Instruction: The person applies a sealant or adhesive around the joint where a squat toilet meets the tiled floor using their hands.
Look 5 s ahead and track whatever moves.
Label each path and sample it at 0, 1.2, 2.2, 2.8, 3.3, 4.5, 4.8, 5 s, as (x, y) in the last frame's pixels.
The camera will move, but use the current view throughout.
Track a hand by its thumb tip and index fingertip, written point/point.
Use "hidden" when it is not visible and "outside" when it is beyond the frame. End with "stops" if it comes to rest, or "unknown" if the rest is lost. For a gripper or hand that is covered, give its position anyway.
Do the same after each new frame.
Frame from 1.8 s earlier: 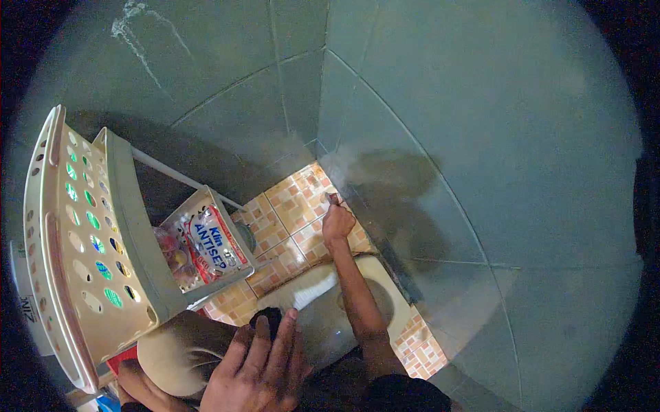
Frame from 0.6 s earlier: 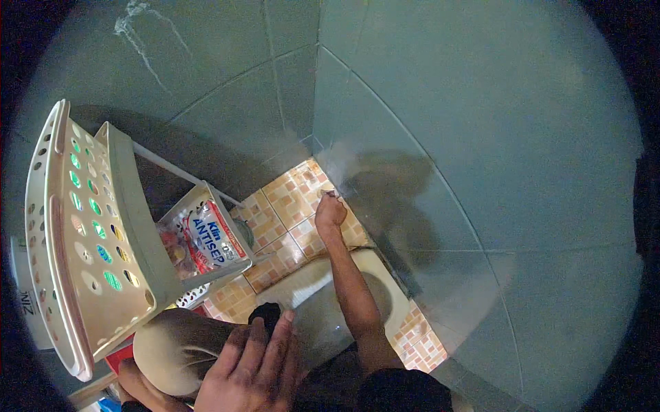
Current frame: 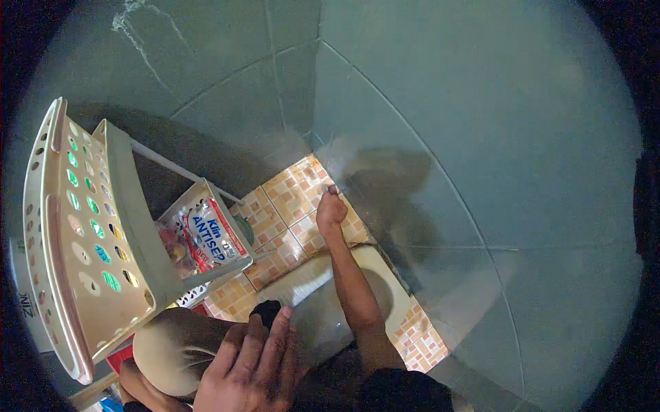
small dark red scrub brush: (331, 191) (300, 236) (289, 193) (281, 186) (267, 203) (293, 176) (284, 192) (289, 179)
left hand: (282, 373)/(289, 330) (301, 390)/(302, 355) (286, 383)/(292, 340) (289, 379)/(294, 332) (290, 376)/(289, 334) (285, 374)/(290, 326) (288, 378)/(296, 335) (295, 378)/(296, 336)
right hand: (327, 197)/(328, 196) (304, 245)/(303, 235) (294, 204)/(292, 198) (282, 199)/(279, 194) (267, 211)/(263, 208) (301, 187)/(301, 176) (278, 204)/(276, 196) (291, 187)/(289, 178)

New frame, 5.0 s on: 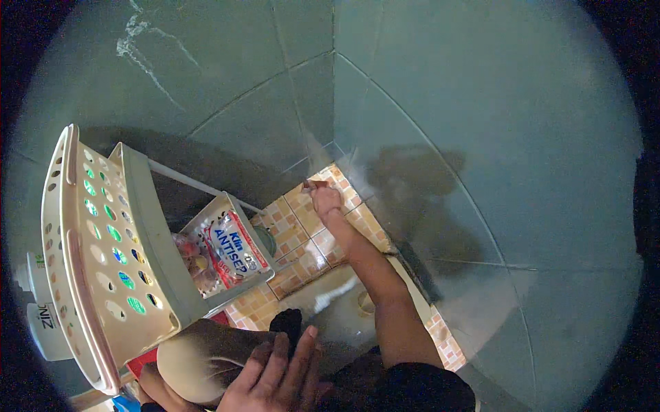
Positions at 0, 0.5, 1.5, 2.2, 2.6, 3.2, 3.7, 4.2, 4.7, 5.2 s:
small dark red scrub brush: (311, 186) (317, 202) (316, 191) (327, 183) (324, 195) (306, 194) (301, 188) (336, 217) (362, 217) (372, 230)
left hand: (312, 390)/(315, 352) (307, 392)/(311, 349) (319, 387)/(311, 354) (312, 385)/(317, 342) (307, 385)/(306, 345) (306, 383)/(306, 342) (302, 382)/(301, 340) (320, 391)/(307, 358) (314, 396)/(309, 362) (297, 392)/(316, 354)
right hand: (313, 195)/(311, 186) (318, 214)/(318, 203) (317, 202)/(319, 202) (330, 197)/(333, 192) (319, 205)/(318, 191) (314, 200)/(312, 191) (305, 197)/(303, 192) (336, 230)/(337, 231) (361, 234)/(366, 231) (376, 242)/(379, 239)

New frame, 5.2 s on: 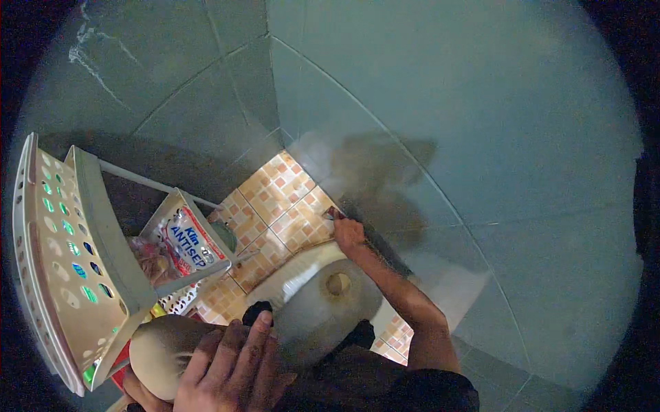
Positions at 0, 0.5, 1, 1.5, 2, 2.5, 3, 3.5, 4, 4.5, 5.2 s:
small dark red scrub brush: (333, 213) (327, 208) (317, 194) (324, 202) (282, 231) (291, 202) (304, 194) (302, 195) (263, 230) (347, 225) (346, 223)
left hand: (264, 380)/(273, 336) (280, 380)/(284, 337) (289, 373)/(270, 334) (273, 378)/(265, 336) (268, 382)/(268, 343) (265, 387)/(265, 346) (263, 390)/(258, 349) (263, 393)/(257, 354) (264, 394)/(265, 356) (284, 386)/(290, 346) (279, 392)/(282, 350)
right hand: (338, 225)/(341, 222) (330, 221)/(331, 220) (317, 208)/(318, 209) (321, 216)/(322, 216) (288, 244)/(288, 244) (290, 215)/(291, 212) (304, 199)/(302, 198) (302, 203)/(302, 203) (270, 238)/(271, 235) (345, 237)/(347, 239) (346, 229)/(348, 234)

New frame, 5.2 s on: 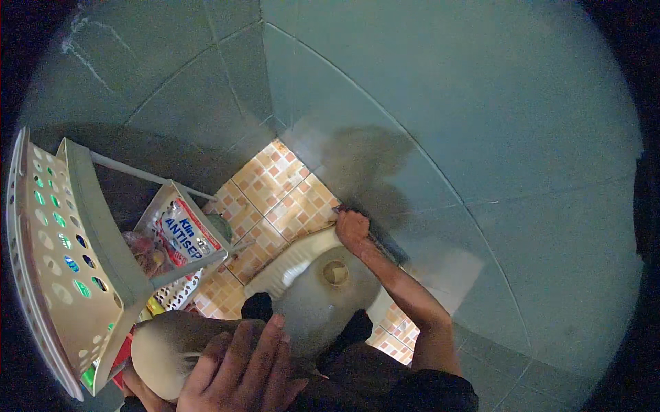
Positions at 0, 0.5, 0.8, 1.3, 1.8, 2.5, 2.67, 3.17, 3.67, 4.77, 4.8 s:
small dark red scrub brush: (341, 210) (340, 206) (338, 209) (312, 214) (341, 240) (337, 205) (332, 201) (322, 202) (327, 204) (304, 209) (303, 208)
left hand: (284, 384)/(285, 339) (298, 375)/(276, 340) (300, 378)/(277, 342) (296, 386)/(290, 344) (308, 390)/(304, 350) (305, 387)/(304, 346) (303, 385)/(302, 343) (289, 384)/(296, 340) (289, 374)/(285, 333) (291, 381)/(296, 340) (290, 380)/(294, 339)
right hand: (342, 217)/(344, 222) (335, 217)/(339, 218) (337, 217)/(340, 218) (320, 228)/(321, 220) (351, 249)/(343, 239) (335, 211)/(335, 211) (331, 209)/(332, 208) (323, 213)/(322, 210) (322, 213)/(320, 211) (316, 215)/(314, 210) (312, 216)/(311, 210)

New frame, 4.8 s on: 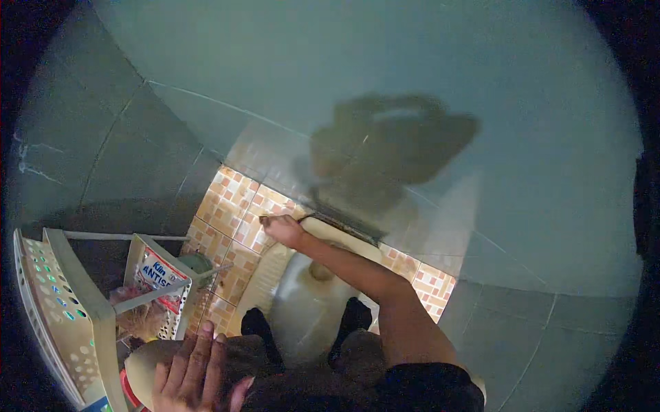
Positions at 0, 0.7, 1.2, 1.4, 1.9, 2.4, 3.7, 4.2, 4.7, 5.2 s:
small dark red scrub brush: (265, 219) (289, 205) (289, 205) (290, 204) (262, 203) (291, 202) (281, 208) (272, 225) (288, 209) (297, 209)
left hand: (237, 379)/(218, 338) (241, 380)/(212, 340) (236, 376)/(214, 336) (235, 371)/(214, 330) (231, 368)/(210, 327) (236, 376)/(204, 335) (236, 387)/(219, 342) (256, 293)/(270, 262) (280, 230)/(285, 215) (306, 235)/(307, 211)
right hand: (276, 224)/(273, 219) (288, 214)/(287, 215) (288, 215)/(288, 215) (291, 215)/(289, 215) (271, 213)/(269, 212) (293, 217)/(292, 217) (279, 221)/(279, 216) (307, 300)/(311, 292) (339, 296)/(333, 288) (335, 304)/(330, 292)

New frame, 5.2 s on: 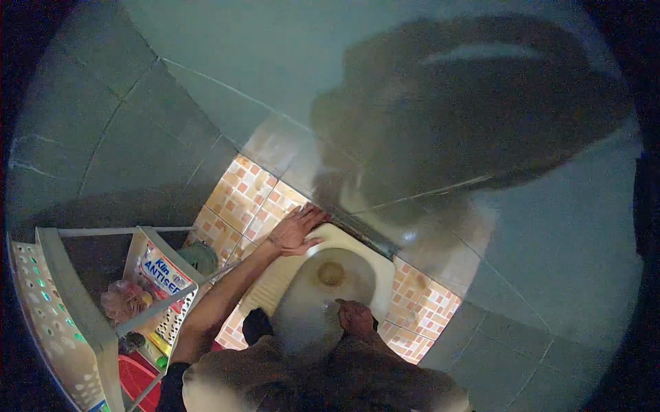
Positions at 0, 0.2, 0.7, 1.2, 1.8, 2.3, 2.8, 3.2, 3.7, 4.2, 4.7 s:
small dark red scrub brush: (317, 213) (317, 214) (315, 213) (315, 213) (317, 213) (319, 214) (319, 215) (309, 205) (319, 212) (302, 202) (313, 215)
left hand: (321, 240)/(326, 216) (325, 240)/(327, 216) (319, 238)/(319, 214) (318, 233)/(321, 215) (316, 233)/(324, 217) (320, 234)/(324, 214) (325, 239)/(325, 215) (320, 232)/(316, 209) (326, 238)/(326, 216) (317, 225)/(312, 206) (330, 236)/(326, 217)
right hand: (341, 313)/(337, 301) (340, 312)/(336, 302) (341, 312)/(339, 301) (378, 304)/(376, 300) (316, 285)/(302, 275) (376, 317)/(367, 304) (349, 321)/(347, 312) (336, 320)/(336, 310) (331, 329)/(331, 316) (344, 315)/(347, 303) (341, 316)/(344, 305)

